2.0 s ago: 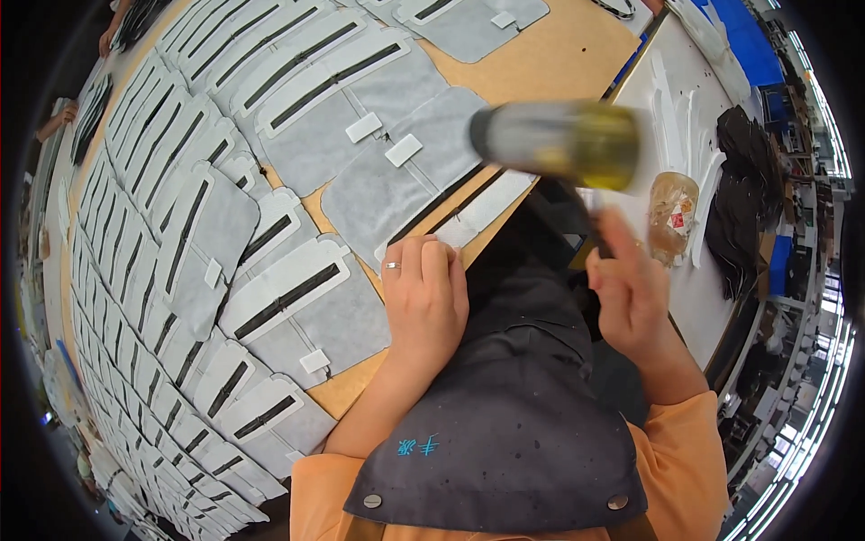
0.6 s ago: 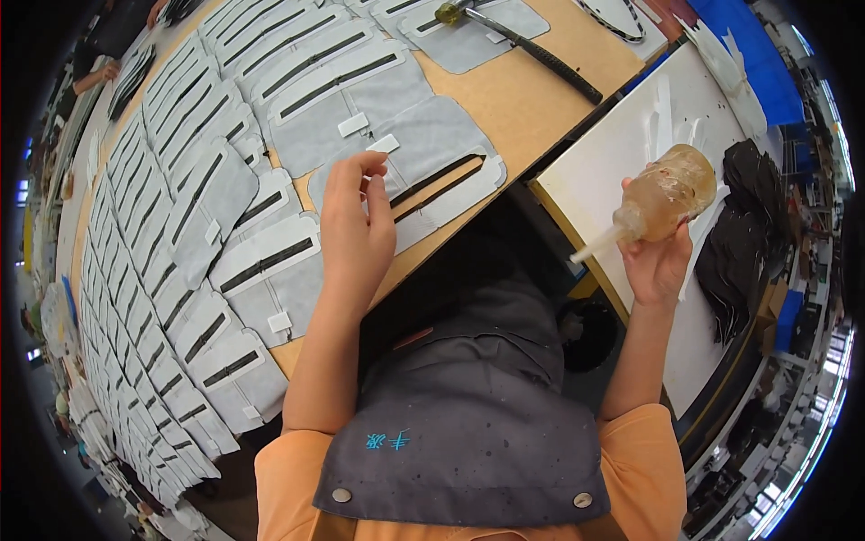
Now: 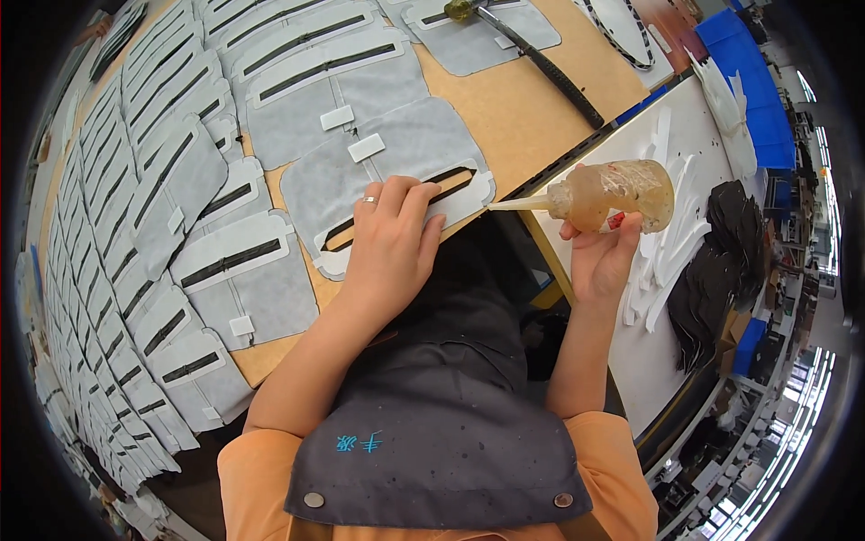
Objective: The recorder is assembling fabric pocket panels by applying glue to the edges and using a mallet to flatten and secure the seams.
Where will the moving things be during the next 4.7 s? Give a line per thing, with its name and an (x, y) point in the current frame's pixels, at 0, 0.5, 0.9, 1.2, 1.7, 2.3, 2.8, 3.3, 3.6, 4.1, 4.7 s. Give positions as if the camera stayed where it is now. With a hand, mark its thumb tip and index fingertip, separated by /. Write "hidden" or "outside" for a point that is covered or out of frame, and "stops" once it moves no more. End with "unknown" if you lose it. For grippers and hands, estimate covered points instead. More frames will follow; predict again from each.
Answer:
glue squeeze bottle: (608, 197) (605, 204) (597, 207) (595, 208) (630, 200) (599, 162) (581, 177) (632, 148) (595, 163) (581, 207) (697, 189)
left hand: (438, 218)/(436, 190) (442, 206)/(441, 198) (443, 206)/(440, 203) (442, 205)/(441, 202) (444, 207)/(441, 204) (443, 206)/(442, 203) (444, 207)/(440, 206) (441, 201)/(438, 200) (439, 201)/(436, 198) (440, 200)/(437, 197) (346, 157)/(342, 121)
right hand: (639, 216)/(612, 170) (616, 225)/(616, 174) (591, 230)/(607, 178) (583, 237)/(614, 175) (680, 222)/(620, 153) (573, 192)/(602, 126) (550, 217)/(613, 120) (671, 159)/(627, 120) (579, 186)/(586, 133) (515, 233)/(576, 148) (732, 225)/(701, 165)

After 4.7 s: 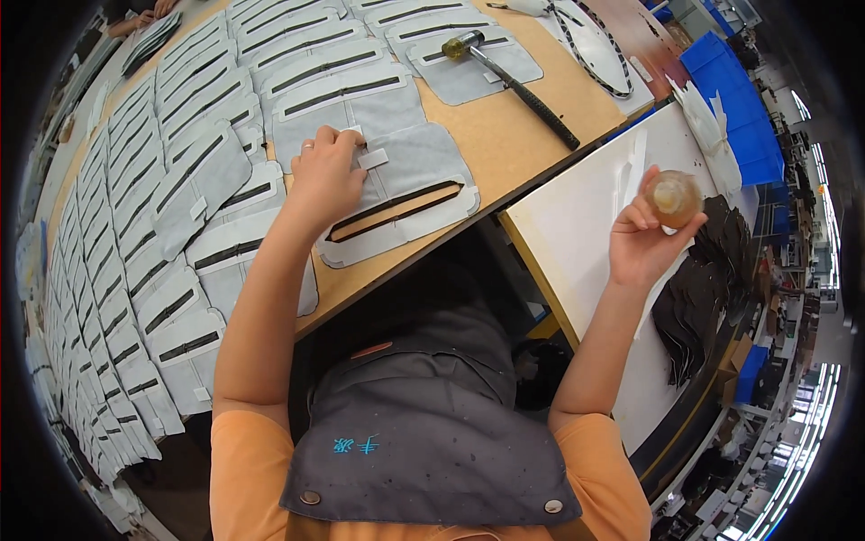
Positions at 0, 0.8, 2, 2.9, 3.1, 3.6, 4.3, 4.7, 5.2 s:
glue squeeze bottle: (672, 199) (589, 180) (485, 180) (484, 133) (470, 137) (490, 147) (615, 291) hidden hidden
grey slotted fabric pocket panel: (389, 193) (337, 238) (343, 231) (343, 231) (343, 231) (343, 231) (350, 213) (338, 146) outside
left hand: (354, 174)/(352, 142) (390, 285)/(388, 296) (391, 210)/(385, 206) (394, 211)/(386, 206) (392, 211)/(387, 206) (394, 211)/(387, 205) (382, 201)/(376, 197) (323, 171)/(310, 152) (333, 208)/(326, 182)
right hand: (706, 225)/(673, 174) (624, 186)/(586, 162) (450, 214)/(490, 152) (494, 141)/(499, 118) (465, 152)/(485, 118) (483, 167)/(513, 125) (604, 281)/(641, 252) (393, 146)/(386, 124) outside

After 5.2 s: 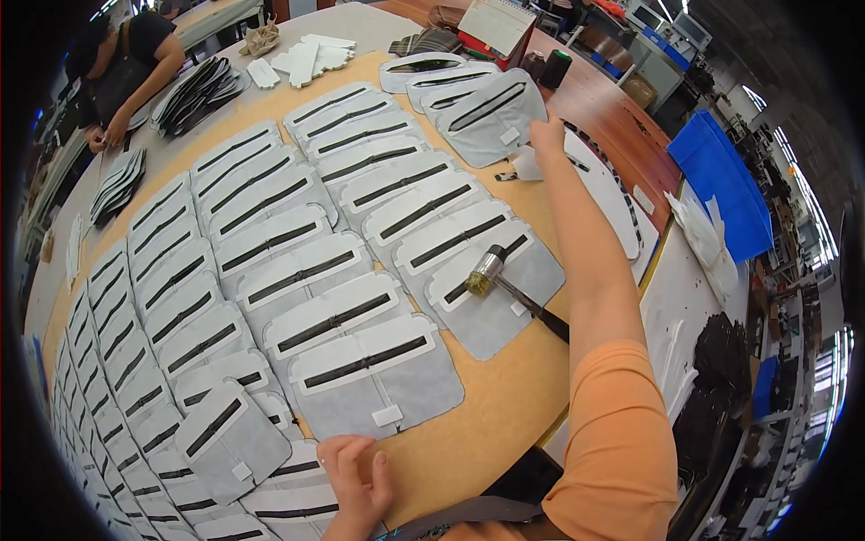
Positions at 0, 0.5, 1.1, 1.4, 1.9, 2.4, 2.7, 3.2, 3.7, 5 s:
grey slotted fabric pocket panel: (374, 380) (374, 380) (371, 374) (402, 445) (444, 463) stops
left hand: (379, 457)/(369, 442) (394, 451)/(392, 438) (483, 494)/(482, 487) (474, 521)/(480, 519) (474, 438)/(477, 425) (476, 442)/(475, 419) (470, 442)/(476, 416) (469, 440)/(480, 410) (468, 436)/(475, 411) (378, 434)/(376, 412)
right hand: (528, 118)/(531, 107) (530, 178)/(528, 170) (432, 375)/(429, 367) (483, 425)/(477, 418) (487, 399)/(495, 385) (488, 406)/(480, 383) (501, 410)/(497, 402) (498, 406)/(495, 397) (505, 422)/(488, 415) (418, 471)/(401, 458)

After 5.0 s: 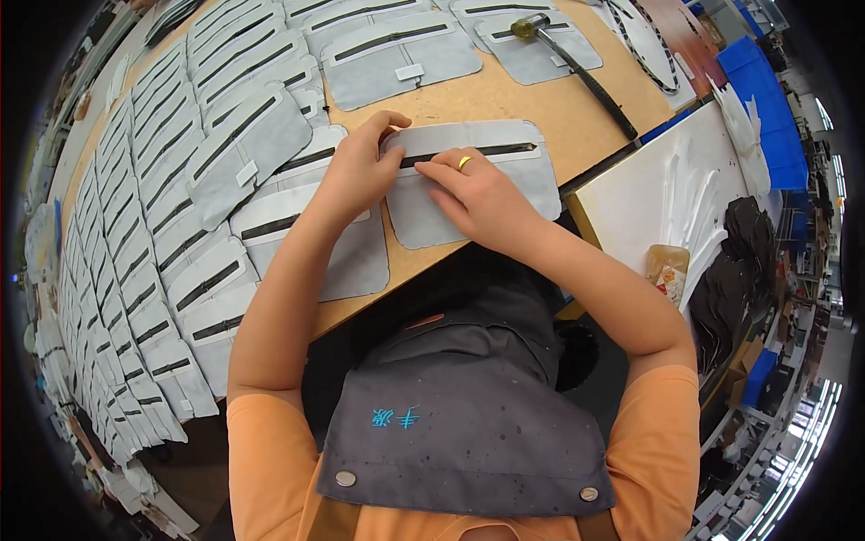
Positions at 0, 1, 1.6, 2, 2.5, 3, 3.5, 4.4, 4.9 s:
grey slotted fabric pocket panel: (469, 181) (464, 183) (464, 176) (464, 170) (460, 172) (458, 179) (456, 180) stops
left hand: (401, 151)/(404, 131) (392, 149)/(393, 132) (384, 147)/(387, 131) (477, 189)/(484, 167) (467, 178)/(472, 143) (483, 152)/(501, 138) (459, 154)/(473, 141) (435, 171)/(443, 161) (437, 181)/(452, 169)
right hand: (435, 193)/(421, 168) (432, 197)/(406, 175) (441, 182)/(399, 167) (475, 131)/(468, 110) (496, 118)/(494, 92) (522, 151)/(514, 134) (510, 161)/(506, 132) (470, 169)/(465, 156) (477, 173)/(469, 167)

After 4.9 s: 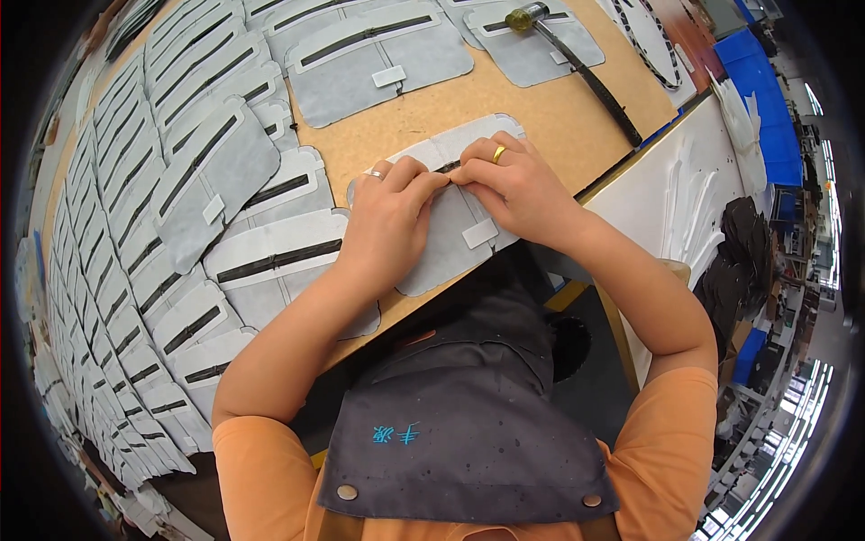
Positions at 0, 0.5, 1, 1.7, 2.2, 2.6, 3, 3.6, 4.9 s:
mallet with black handle: (578, 68) (578, 68) (578, 68) (578, 68) (580, 66) (599, 88) (604, 142) (552, 136) (580, 58)
grey slotted fabric pocket panel: (443, 202) (448, 200) (461, 199) (454, 197) (457, 199) (459, 189) (466, 193) (457, 189) (428, 149)
left hand: (427, 199)/(443, 185) (428, 201)/(452, 176) (418, 196)/(426, 175) (370, 233)/(380, 211) (401, 246)/(415, 223) (435, 238)/(451, 206) (446, 234)/(453, 214) (409, 162)/(396, 148) (468, 174)/(492, 157)
right hand: (470, 188)/(461, 182) (489, 176)/(476, 163) (453, 201)/(442, 178) (437, 208)/(411, 193) (585, 61)/(587, 47) (619, 139)/(608, 68) (600, 196)/(617, 127) (573, 167)/(556, 122) (522, 166)/(517, 156)

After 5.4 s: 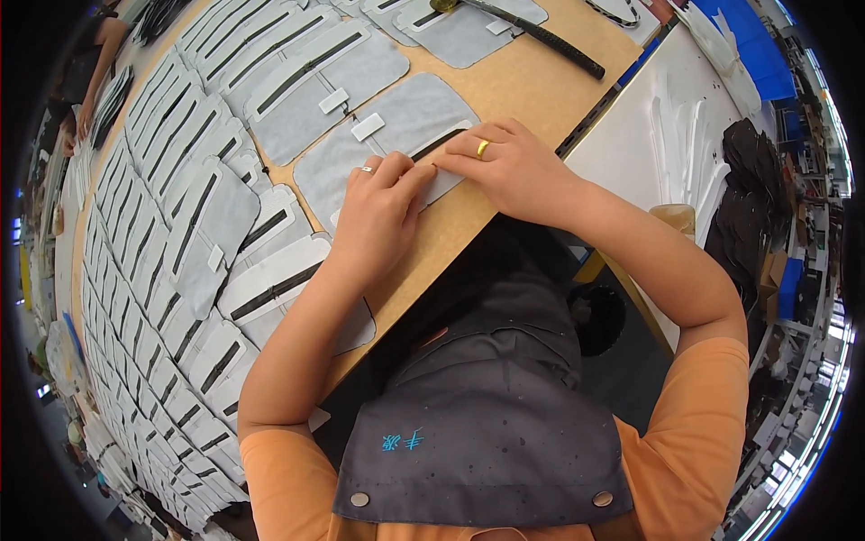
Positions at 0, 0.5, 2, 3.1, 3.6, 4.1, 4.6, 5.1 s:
mallet with black handle: (520, 26) (520, 26) (520, 26) (520, 26) (520, 26) (524, 25) (511, 190) (506, 196)
grey slotted fabric pocket panel: (391, 156) (392, 161) (403, 161) (410, 165) stops
left hand: (415, 193)/(430, 176) (389, 208)/(395, 187) (413, 207)/(426, 184) (412, 220)/(407, 198) (421, 219)/(434, 184) (430, 230)/(445, 192) (433, 228)/(443, 197) (429, 232)/(436, 210)
right hand: (476, 170)/(448, 161) (432, 187)/(418, 173) (460, 178)/(448, 163) (464, 187)/(449, 172) (487, 189)/(457, 190) (533, 39)/(529, 22) (551, 240)/(526, 193) (555, 241)/(527, 193)

